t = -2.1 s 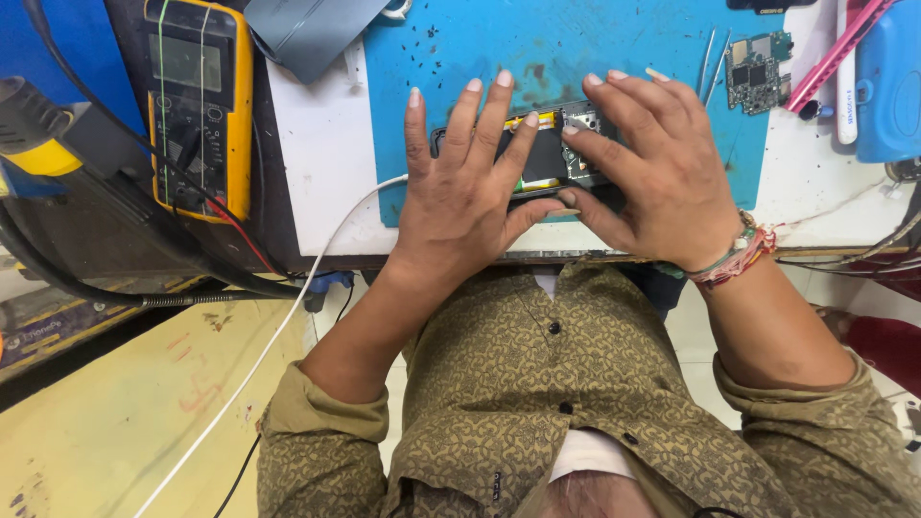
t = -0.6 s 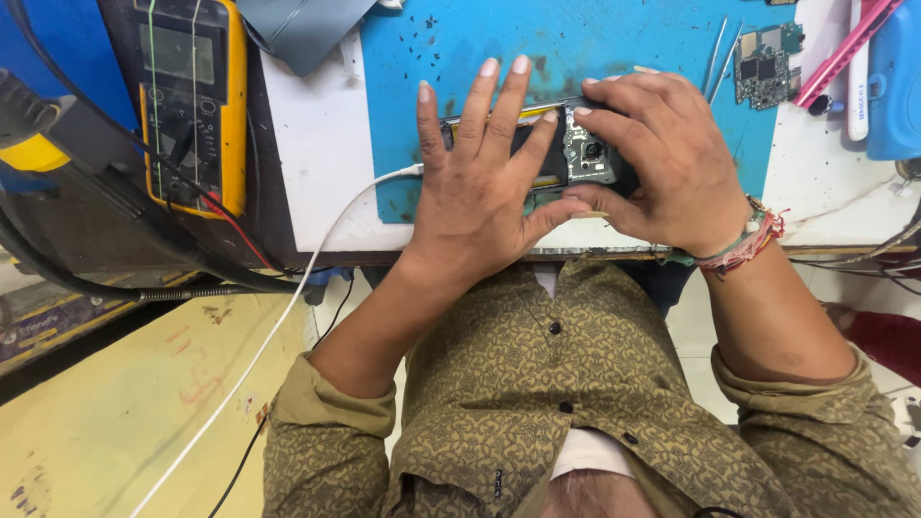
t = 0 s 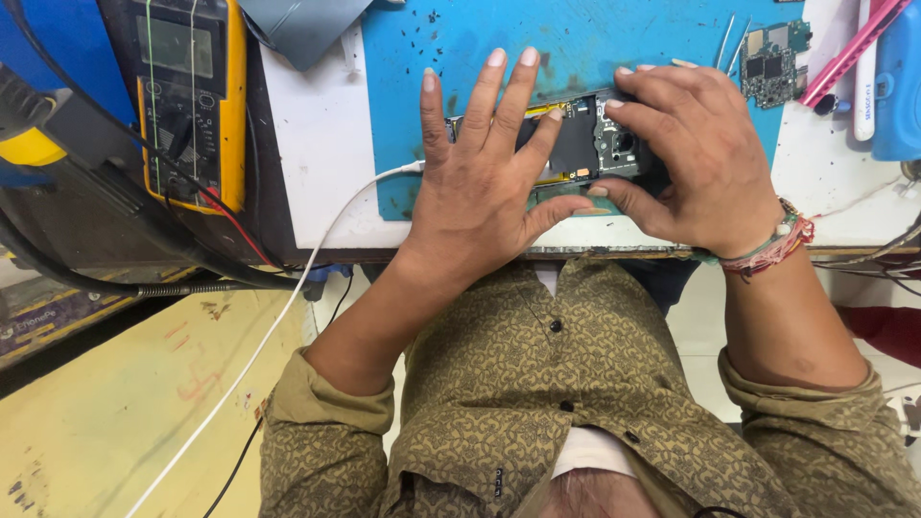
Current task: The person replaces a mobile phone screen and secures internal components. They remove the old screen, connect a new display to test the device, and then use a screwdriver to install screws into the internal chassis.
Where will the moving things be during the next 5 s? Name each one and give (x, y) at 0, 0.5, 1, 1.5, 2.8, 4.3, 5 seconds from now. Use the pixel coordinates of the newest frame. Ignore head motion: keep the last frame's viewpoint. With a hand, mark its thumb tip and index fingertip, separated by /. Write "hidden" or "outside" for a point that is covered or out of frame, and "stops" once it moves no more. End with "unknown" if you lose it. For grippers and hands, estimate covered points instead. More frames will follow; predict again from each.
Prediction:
right hand: (597, 188)/(617, 108) (570, 201)/(590, 113) (555, 195)/(580, 105) (580, 172)/(588, 103) (545, 207)/(587, 108) (544, 201)/(586, 113) (552, 198)/(582, 108)

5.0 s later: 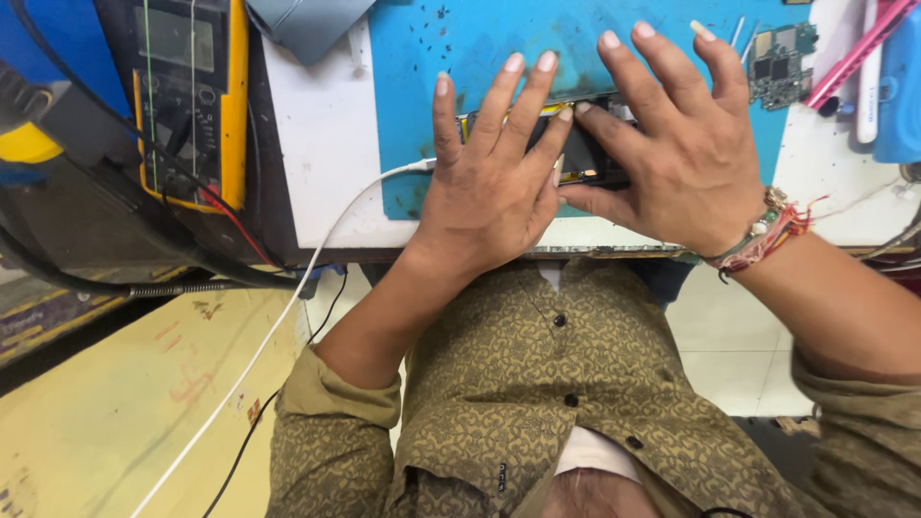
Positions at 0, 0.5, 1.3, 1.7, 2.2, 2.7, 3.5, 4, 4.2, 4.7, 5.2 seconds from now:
opened smartphone: (561, 147) (550, 142) (540, 144) (536, 153) (531, 151) (523, 151) (526, 159) (526, 160) (521, 157) (519, 161) (517, 167)
white charging cable: (302, 283) (302, 283) (302, 283) (302, 283) (302, 283) (302, 283) (278, 312) (224, 375) (246, 325) (268, 305) (268, 305)
left hand: (557, 172)/(564, 107) (532, 202)/(501, 77) (506, 205)/(465, 103) (500, 209)/(464, 109) (499, 211)/(473, 110) (494, 208)/(478, 109) (371, 205)/(384, 160) (390, 192)/(397, 163) (370, 186)/(376, 164) (449, 210)/(426, 126) (460, 222)/(445, 132)
right hand: (560, 192)/(592, 102) (615, 190)/(638, 85) (600, 187)/(613, 92) (600, 191)/(607, 95) (570, 194)/(565, 102) (520, 202)/(510, 108) (514, 210)/(504, 112) (512, 213)/(502, 115) (507, 209)/(496, 113) (506, 211)/(495, 118) (503, 218)/(495, 124)

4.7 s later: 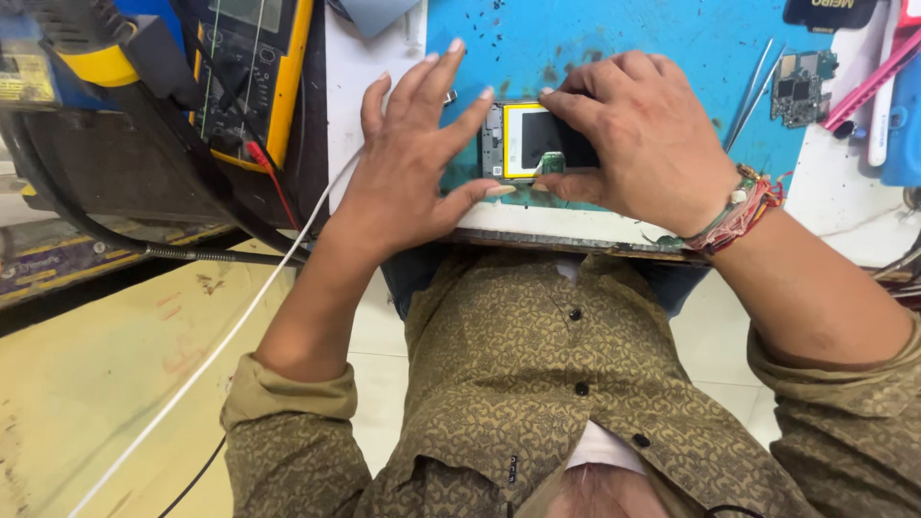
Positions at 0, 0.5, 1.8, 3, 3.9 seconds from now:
white charging cable: (285, 259) (285, 259) (285, 259) (282, 281) (279, 291)
left hand: (491, 185)/(481, 99) (498, 199)/(496, 108) (504, 192)/(492, 105) (448, 150)/(447, 143) (453, 153)/(453, 148)
right hand: (547, 190)/(549, 97) (544, 196)/(549, 104) (647, 180)/(662, 113) (620, 196)/(663, 120) (617, 199)/(660, 117)

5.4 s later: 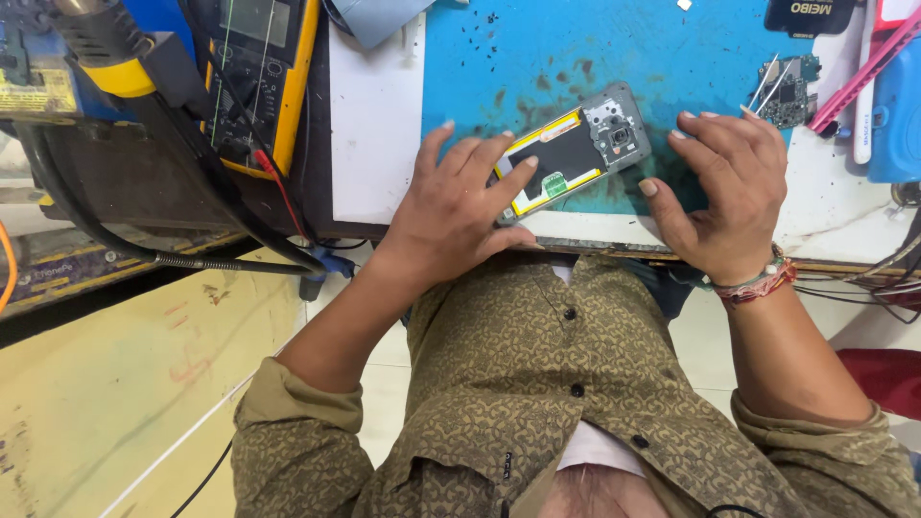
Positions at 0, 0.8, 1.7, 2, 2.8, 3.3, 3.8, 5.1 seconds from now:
opened smartphone: (567, 154) (565, 176) (567, 152) (564, 132) (493, 109) (528, 125) (562, 128) (580, 135)
left hand: (532, 246)/(529, 161) (515, 216)/(531, 166) (506, 171)/(515, 136) (493, 175)/(495, 140) (469, 160)/(481, 133) (512, 186)/(523, 154) (534, 194)/(550, 160) (518, 169)/(537, 126)
right hand: (651, 181)/(676, 144) (628, 179)/(628, 153) (630, 150)/(636, 111) (586, 183)/(577, 145) (528, 216)/(529, 180) (557, 221)/(540, 199) (571, 214)/(558, 199) (618, 210)/(612, 200)

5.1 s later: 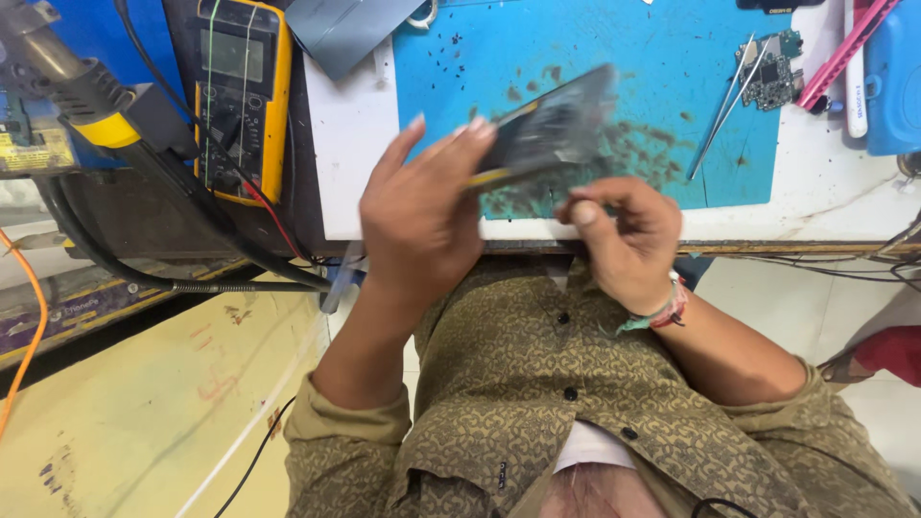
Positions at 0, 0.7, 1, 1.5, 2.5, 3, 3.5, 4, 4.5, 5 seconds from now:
blue handheld power tool: (892, 79) (892, 79) (892, 79) (892, 79) (892, 79) (892, 79) (902, 35) outside (913, 9) (913, 9)
grey-blue phone back cover: (348, 29) (348, 29) (348, 29) (348, 29) (331, 12) (345, 1) stops
left hand: (469, 176)/(479, 134) (598, 252)/(566, 135) (600, 245)/(564, 134) (598, 236)/(575, 162) (406, 91)/(349, 49) (559, 197)/(539, 143) (559, 206)/(545, 169) (556, 204)/(546, 172) (554, 202)/(545, 156) (558, 201)/(541, 151)
right hand: (576, 206)/(571, 197) (630, 229)/(625, 234) (646, 115)/(657, 90) (562, 164)/(569, 142) (657, 167)/(671, 165) (665, 164)/(679, 163) (864, 82)/outside outside (796, 126)/(837, 99) (696, 177)/(713, 175)

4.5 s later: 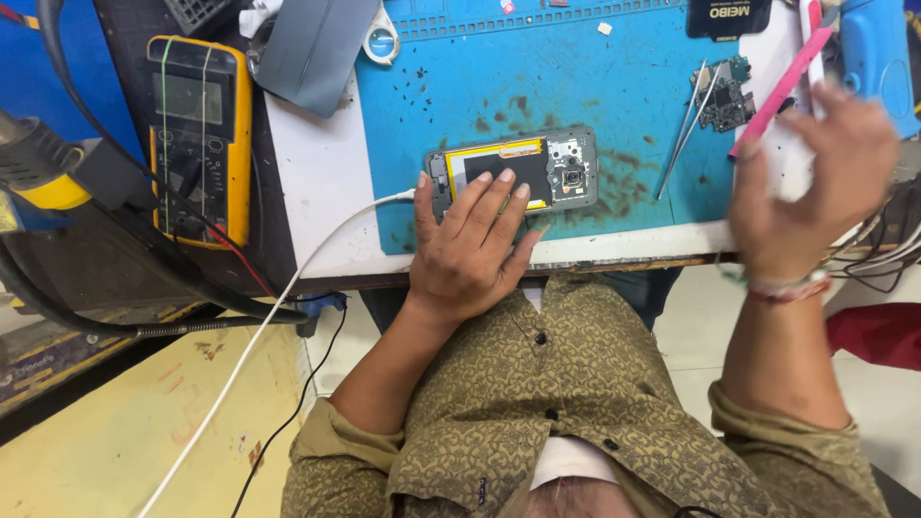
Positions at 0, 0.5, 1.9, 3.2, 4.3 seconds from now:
red screwdriver: hidden hidden hidden (697, 196) (563, 155)
stained cloth rag: (835, 50) (835, 50) hidden (636, 162) (602, 57)
left hand: (533, 233)/(520, 190) (536, 232)/(516, 185) (531, 232)/(513, 194) (611, 199)/(614, 160) (493, 227)/(485, 140)
right hand: (756, 149)/(791, 124) (666, 202)/(682, 200) outside (715, 199)/(778, 190) (553, 221)/(544, 133)

